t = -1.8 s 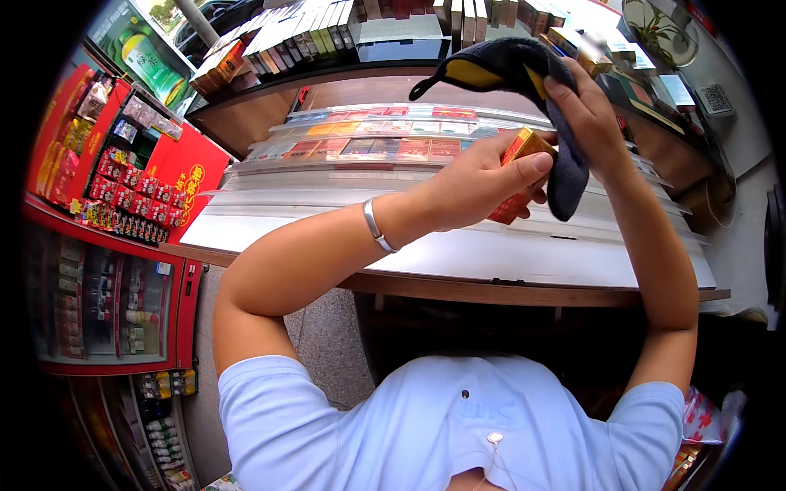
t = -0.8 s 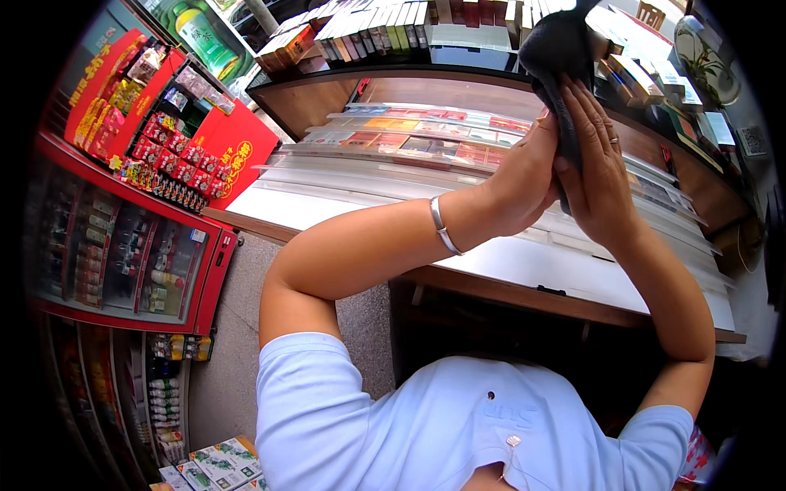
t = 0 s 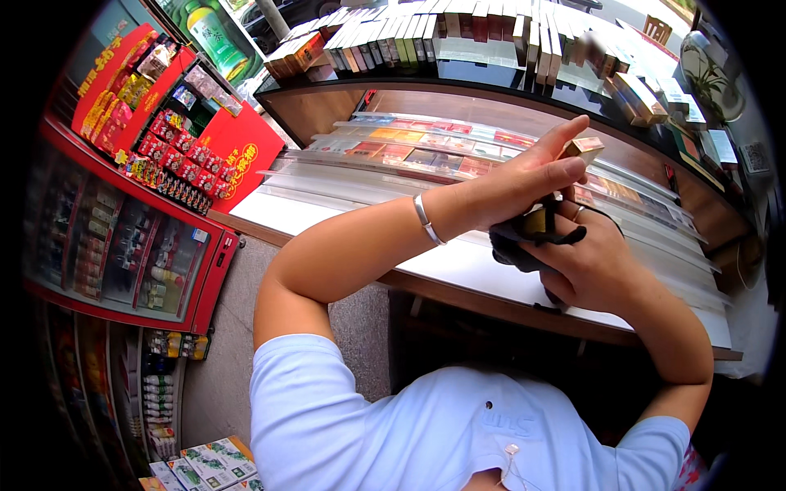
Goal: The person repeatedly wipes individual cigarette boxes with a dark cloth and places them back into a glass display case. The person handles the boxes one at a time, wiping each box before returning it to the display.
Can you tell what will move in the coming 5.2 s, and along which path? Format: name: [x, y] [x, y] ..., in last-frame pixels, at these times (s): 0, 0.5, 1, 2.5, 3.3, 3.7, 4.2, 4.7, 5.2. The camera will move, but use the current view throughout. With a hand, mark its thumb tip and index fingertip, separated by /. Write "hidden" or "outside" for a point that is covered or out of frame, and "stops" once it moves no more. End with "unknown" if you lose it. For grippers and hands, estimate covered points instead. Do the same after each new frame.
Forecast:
dark gray and yellow cloth: [531, 236] [540, 255] [562, 267] [560, 270] [554, 273] [553, 277] stops
red and gold cigarette box with blue label: [577, 157] [530, 122] [627, 200] [604, 207] [627, 215] [616, 217] [622, 215] [610, 208] [606, 205]
left hand: [578, 153]/[585, 129] [518, 99]/[537, 114] [542, 264]/[557, 244] [535, 271]/[555, 252] [528, 272]/[555, 252] stops
right hand: [550, 271]/[525, 245] [564, 197]/[569, 145] [631, 198]/[631, 193] [600, 218]/[619, 219] [627, 225]/[630, 201] [618, 219]/[618, 197] [618, 210]/[617, 202] [624, 221]/[628, 214] [620, 211]/[621, 217]

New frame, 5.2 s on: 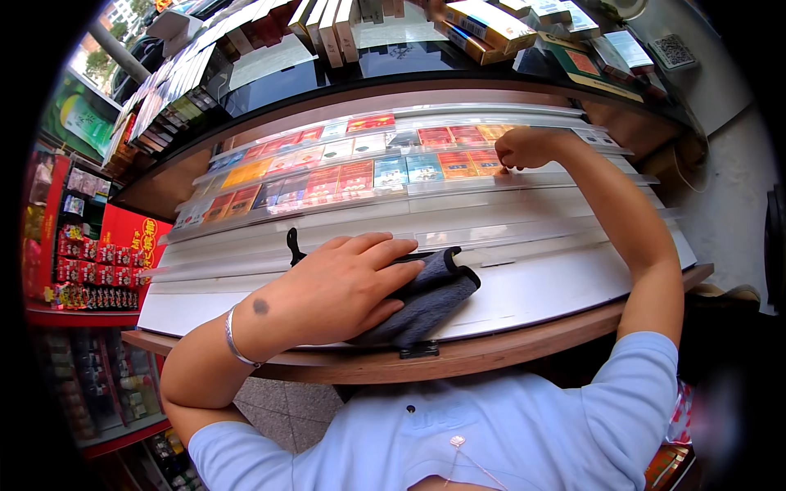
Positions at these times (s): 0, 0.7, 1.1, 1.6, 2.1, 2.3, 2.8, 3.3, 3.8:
dark gray and yellow cloth: [427, 298] [417, 288] [390, 285] stops
left hand: [392, 302]/[419, 265] [399, 285]/[421, 250] [392, 263]/[408, 230] [385, 257]/[397, 228] [378, 266]/[398, 238] [373, 269]/[391, 240] stops
right hand: [506, 161]/[511, 166] [549, 9]/outside outside outside [688, 49]/[672, 32] [706, 77]/[694, 61] [667, 38]/[663, 34] [684, 73]/[681, 72] [618, 42]/[635, 39]

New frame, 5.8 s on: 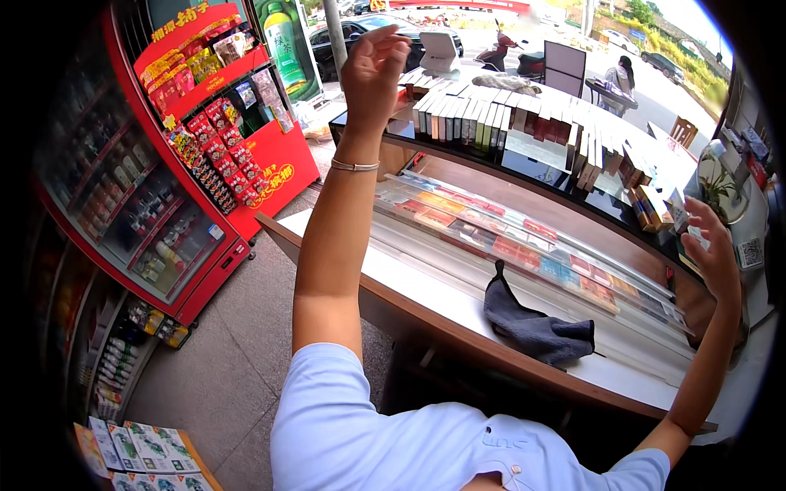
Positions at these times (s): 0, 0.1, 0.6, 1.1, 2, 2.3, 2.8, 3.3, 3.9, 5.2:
dark gray and yellow cloth: [534, 327] [534, 327] [534, 327] [524, 321] [555, 297] [626, 222] [607, 266] [613, 247] [596, 293] [601, 270]
red and gold cigarette box: hidden [352, 106] [364, 102] [369, 104] [375, 78] [589, 215] [603, 307] [590, 299] hidden hidden
left hand: [434, 73]/[431, 54] [333, 69]/[319, 63] [390, 110]/[379, 96] [395, 102]/[385, 96] [351, 69]/[357, 75] [606, 182]/[612, 174] [616, 280]/[615, 256] [610, 300]/[611, 260] [588, 257]/[600, 260] [584, 276]/[603, 262]
right hand: [690, 239]/[693, 201] [646, 290]/[648, 244] [561, 344]/[554, 314] [555, 356]/[545, 336] [579, 304]/[575, 291] [616, 266]/[643, 227] [613, 260]/[622, 236] [636, 237]/[635, 222] [613, 274]/[608, 252] [606, 274]/[597, 257]

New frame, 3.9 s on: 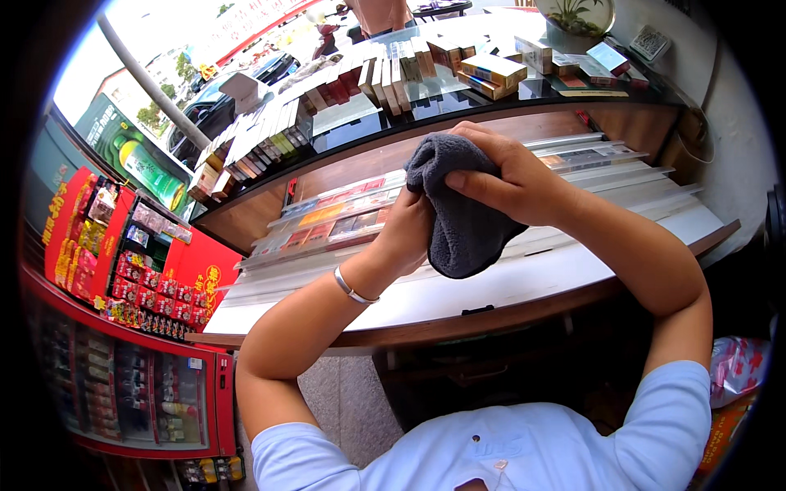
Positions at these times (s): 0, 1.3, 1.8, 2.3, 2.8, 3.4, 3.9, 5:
dark gray and yellow cloth: [461, 206] [450, 179] [494, 106] [448, 193] [442, 169] [464, 180] [425, 292] [441, 273]
red and gold cigarette box: hidden hidden [423, 139] [390, 140] [396, 154] [428, 157] [405, 148] [553, 178]
left hand: [435, 176]/[456, 167] [439, 198]/[441, 171] [400, 143]/[440, 143] [360, 125]/[406, 124] [381, 140]/[404, 135] [435, 164]/[427, 147] [413, 158]/[411, 150] [452, 210]/[458, 193]
right hand: [449, 177]/[435, 157] [446, 182]/[437, 170] [497, 91]/[480, 82] [454, 245]/[431, 232] [442, 190]/[435, 133] [456, 159]/[441, 160] [462, 293]/[457, 250] [553, 182]/[563, 173]

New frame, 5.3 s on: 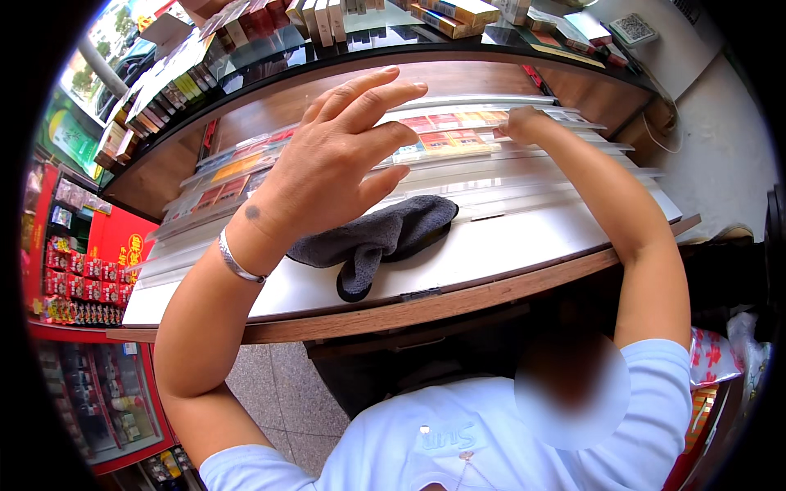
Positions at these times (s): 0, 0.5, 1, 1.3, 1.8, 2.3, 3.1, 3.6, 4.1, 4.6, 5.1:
dark gray and yellow cloth: [375, 238] [375, 238] [375, 238] [375, 238] [406, 208] [356, 109] [418, 176] [468, 114] [409, 150] [415, 53] [465, 54]
red and gold cigarette box: [128, 145] [128, 145] [128, 145] [128, 145] hidden hidden hidden [414, 137] [335, 76] [367, 100] [435, 131]
left hand: [390, 166]/[403, 146] [393, 165]/[405, 146] [112, 88]/[97, 85] [137, 140]/[111, 140] [64, 149]/[50, 161] [367, 70]/[416, 65] [435, 184]/[438, 146] [442, 154]/[443, 102] [317, 54]/[329, 26] [367, 83]/[366, 59] [415, 109]/[431, 135]
right hand: [494, 130]/[514, 127] [509, 121]/[507, 120] [460, 180]/[435, 146] [429, 260]/[383, 219] [405, 205]/[391, 178] [376, 174]/[346, 89] [400, 138]/[381, 113] [462, 28]/[429, 52] [405, 97]/[382, 75] [450, 84]/[434, 25] [477, 49]/outside

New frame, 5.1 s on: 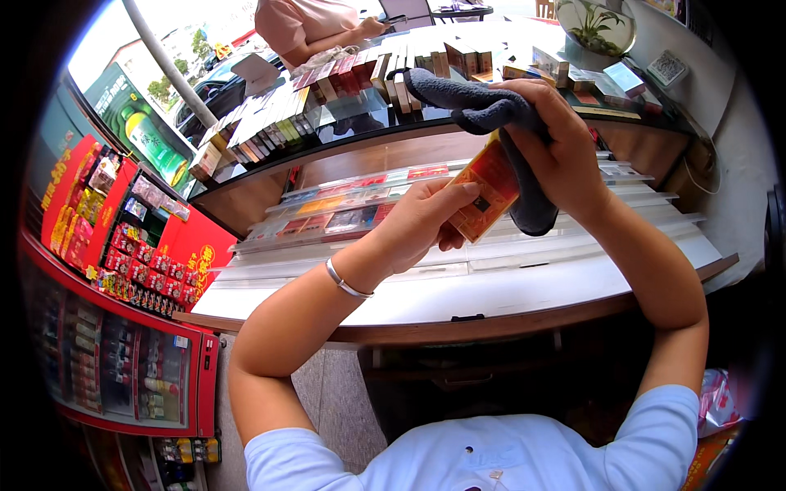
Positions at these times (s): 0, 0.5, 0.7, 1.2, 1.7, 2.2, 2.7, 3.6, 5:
dark gray and yellow cloth: [504, 129] [490, 135] [537, 192] [499, 282] [499, 282] [518, 282] [516, 283] [512, 280] [507, 284]
red and gold cigarette box: [485, 190] [462, 175] [446, 140] [437, 141] [494, 107] [578, 177] [579, 188] [574, 190] hidden
left hand: [468, 174]/[482, 193] [431, 152]/[465, 141] [430, 148]/[440, 115] [421, 152]/[427, 130] [486, 210]/[497, 194] [481, 291]/[506, 268] [480, 292]/[504, 267] [477, 292]/[499, 267] [471, 288]/[491, 262]
right hand: [510, 126]/[498, 86] [499, 128]/[488, 105] [503, 160]/[501, 158] [475, 213]/[462, 161] [501, 121]/[504, 94] [588, 179]/[585, 171] [588, 188]/[587, 191] [582, 194]/[589, 197] [522, 200]/[493, 153]

